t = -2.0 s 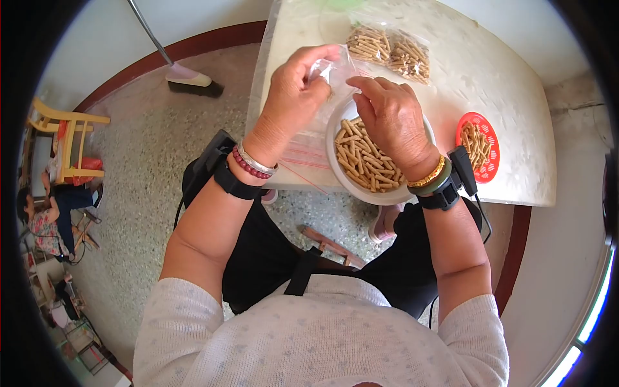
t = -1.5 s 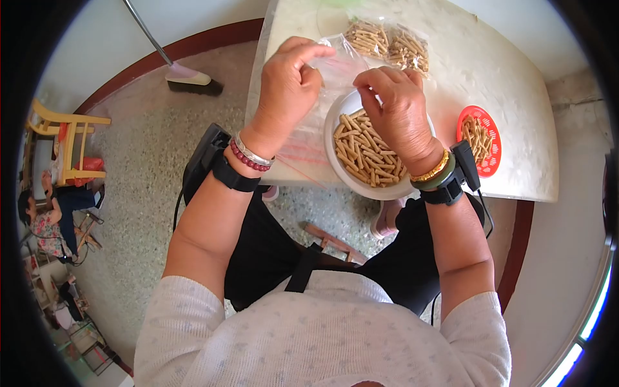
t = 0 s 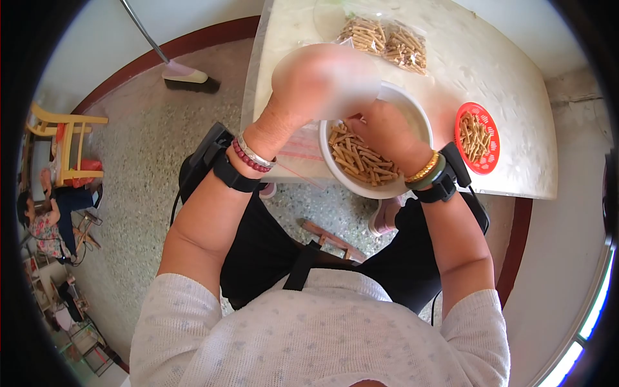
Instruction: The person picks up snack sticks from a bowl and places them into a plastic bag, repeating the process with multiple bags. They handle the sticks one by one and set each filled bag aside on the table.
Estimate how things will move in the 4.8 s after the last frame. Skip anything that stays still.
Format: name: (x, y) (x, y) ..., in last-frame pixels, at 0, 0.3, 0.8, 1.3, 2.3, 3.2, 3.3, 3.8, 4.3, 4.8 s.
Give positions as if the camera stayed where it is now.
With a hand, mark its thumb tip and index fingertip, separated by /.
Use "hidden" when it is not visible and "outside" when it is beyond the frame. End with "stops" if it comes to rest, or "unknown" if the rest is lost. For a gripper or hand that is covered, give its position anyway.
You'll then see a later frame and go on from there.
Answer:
clear plastic zip bag: hidden hidden hidden hidden (349, 72) (343, 78) (338, 78) (302, 46) (323, 62) (325, 63)
tan snack stick: hidden hidden hidden hidden (399, 77) (362, 78) (354, 79) (337, 79) (320, 80) (321, 79)
left hand: (323, 75)/(347, 54) (337, 88)/(360, 79) (358, 89)/(365, 79) (357, 86)/(358, 81) (349, 79)/(348, 78) (332, 73)/(350, 58) (330, 70)/(345, 55) (285, 38)/(292, 12) (312, 60)/(327, 38) (314, 61)/(329, 41)
right hand: (354, 121)/(352, 115) (370, 100)/(372, 95) (369, 98)/(374, 89) (383, 87)/(387, 72) (406, 76)/(396, 73) (361, 88)/(362, 81) (356, 88)/(359, 76) (387, 83)/(382, 77) (376, 128)/(380, 125) (375, 100)/(367, 95)

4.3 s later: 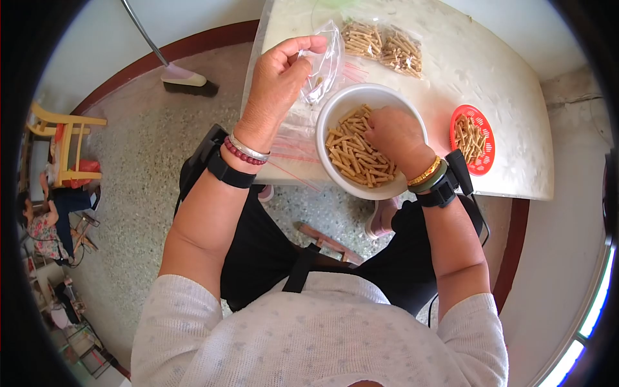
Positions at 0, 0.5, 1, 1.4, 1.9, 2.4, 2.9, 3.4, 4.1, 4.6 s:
clear plastic zip bag: (320, 66) (322, 67) (324, 68) (325, 67) (325, 67) (325, 68) (325, 68) (326, 70) (349, 91) (345, 93)
tan snack stick: hidden (368, 104) (376, 98) (375, 96) (377, 99) (371, 101) (373, 104) (371, 105) (359, 98) (349, 99)
left hand: (310, 64)/(324, 43) (312, 65)/(326, 45) (313, 67)/(327, 48) (312, 65)/(328, 48) (315, 66)/(328, 49) (315, 68)/(330, 49) (315, 69)/(330, 52) (315, 71)/(331, 52) (336, 89)/(364, 68) (337, 87)/(364, 65)
right hand: (372, 131)/(376, 128) (371, 103)/(363, 98) (376, 95)/(365, 91) (378, 93)/(366, 94) (376, 94)/(366, 94) (372, 106)/(368, 96) (374, 98)/(367, 88) (375, 100)/(366, 86) (358, 102)/(366, 91) (357, 96)/(362, 76)

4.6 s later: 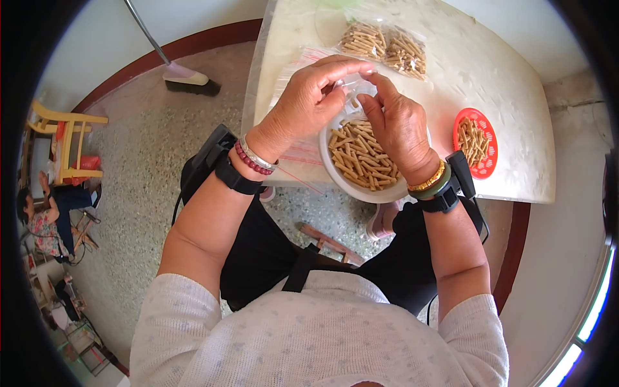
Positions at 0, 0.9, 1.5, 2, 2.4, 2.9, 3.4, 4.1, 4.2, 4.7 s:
clear plastic zip bag: (349, 97) (334, 75) (346, 82) (351, 88) (350, 88) (353, 94) (354, 107) (353, 95) (353, 95) (351, 102)
left hand: (341, 90)/(369, 68) (323, 72)/(344, 47) (334, 84)/(356, 64) (331, 86)/(362, 77) (343, 89)/(360, 86) (358, 96)/(364, 91) (363, 101)/(368, 95) (363, 95)/(360, 91) stops
right hand: (362, 99)/(367, 79) (373, 113)/(371, 106) (359, 142)/(355, 139) (367, 142)/(368, 138) (384, 98)/(384, 92) (388, 97)/(388, 88) (376, 102)/(374, 92) (374, 106)/(382, 99) stops

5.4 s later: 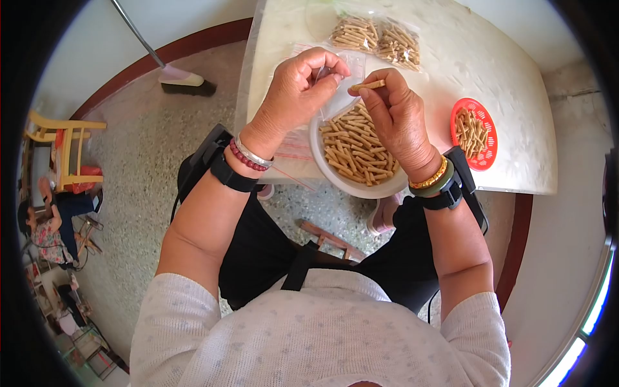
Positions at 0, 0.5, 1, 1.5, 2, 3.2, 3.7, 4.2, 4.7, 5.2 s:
clear plastic zip bag: (338, 92) (329, 80) (307, 61) (312, 76) (317, 78) (310, 83) (311, 77) (316, 80) (335, 73) (327, 79)
tan snack stick: (367, 86) (333, 87) (284, 91) hidden hidden hidden hidden hidden hidden hidden
tan snack stick: hidden hidden hidden hidden hidden (333, 99) (344, 89) (327, 110) (348, 89) (339, 110)
left hand: (340, 80)/(344, 77) (327, 64)/(336, 58) (299, 48)/(307, 26) (318, 74)/(324, 41) (314, 73)/(333, 46) (279, 53)/(309, 35) (289, 63)/(309, 33) (305, 58)/(307, 43) (317, 65)/(344, 40) (308, 64)/(320, 56)
right hand: (361, 91)/(367, 82) (355, 89)/(354, 76) (374, 112)/(376, 108) (372, 122)/(373, 113) (368, 117)/(369, 118) (339, 105)/(342, 96) (350, 96)/(352, 88) (339, 113)/(340, 102) (357, 93)/(360, 86) (350, 113)/(352, 106)

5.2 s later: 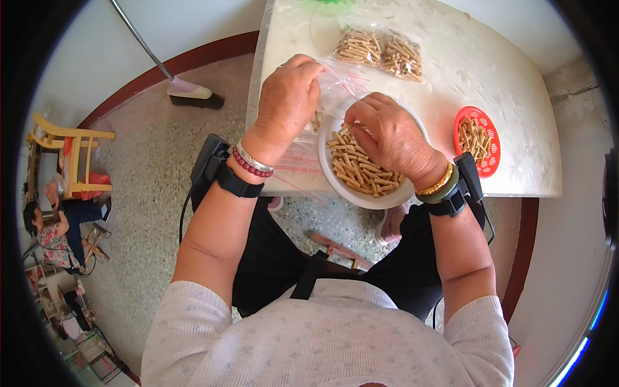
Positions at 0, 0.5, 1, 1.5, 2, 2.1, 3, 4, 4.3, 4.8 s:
clear plastic zip bag: (334, 95) (335, 98) (345, 93) (351, 96) (348, 93) (348, 92) (347, 87) (339, 79) (343, 78) (344, 83)
tan snack stick: (345, 125) (351, 124) (367, 103) (376, 99) (372, 91) (370, 92) (359, 81) hidden hidden hidden
left hand: (315, 80)/(326, 72) (331, 91)/(343, 78) (325, 87)/(343, 68) (339, 95)/(355, 89) (357, 105)/(354, 97) (359, 105)/(352, 100) (338, 93)/(355, 60) (322, 80)/(343, 60) (323, 83)/(346, 62) (325, 88)/(347, 74)
right hand: (356, 127)/(358, 121) (358, 127)/(363, 122) (366, 113)/(363, 103) (383, 94)/(372, 90) (381, 91)/(374, 86) (378, 93)/(371, 87) (360, 84)/(358, 74) (354, 143)/(350, 140) (339, 145)/(336, 139) (357, 119)/(351, 120)

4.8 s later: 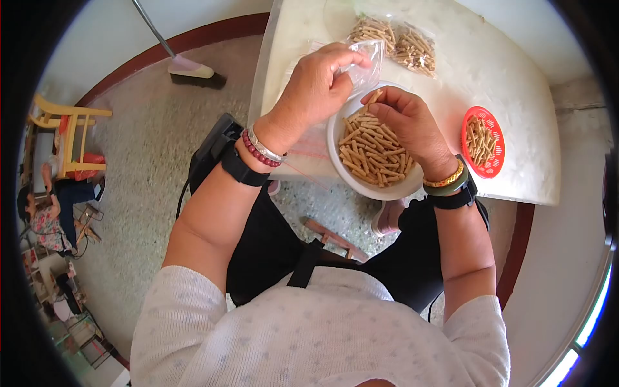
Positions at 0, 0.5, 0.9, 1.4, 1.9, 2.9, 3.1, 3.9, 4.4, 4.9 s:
clear plastic zip bag: (362, 68) (373, 72) (372, 73) hidden hidden hidden (361, 71) (338, 62) (355, 65) (371, 79)
tan snack stick: (372, 100) (389, 84) (391, 84) hidden hidden hidden (370, 75) hidden hidden hidden
left hand: (341, 71)/(366, 59) (378, 95)/(371, 87) (377, 92)/(372, 85) (372, 83)/(365, 79) (359, 68)/(363, 68) (352, 79)/(377, 57) (350, 70)/(379, 45) (314, 45)/(335, 28) (341, 58)/(358, 47) (354, 85)/(371, 84)
right hand: (371, 106)/(364, 106) (387, 89)/(381, 83) (389, 87)/(388, 84) (379, 92)/(379, 87) (381, 97)/(378, 84) (371, 89)/(378, 74) (365, 86)/(374, 61) (383, 106)/(380, 103) (361, 133)/(357, 132) (387, 105)/(390, 99)

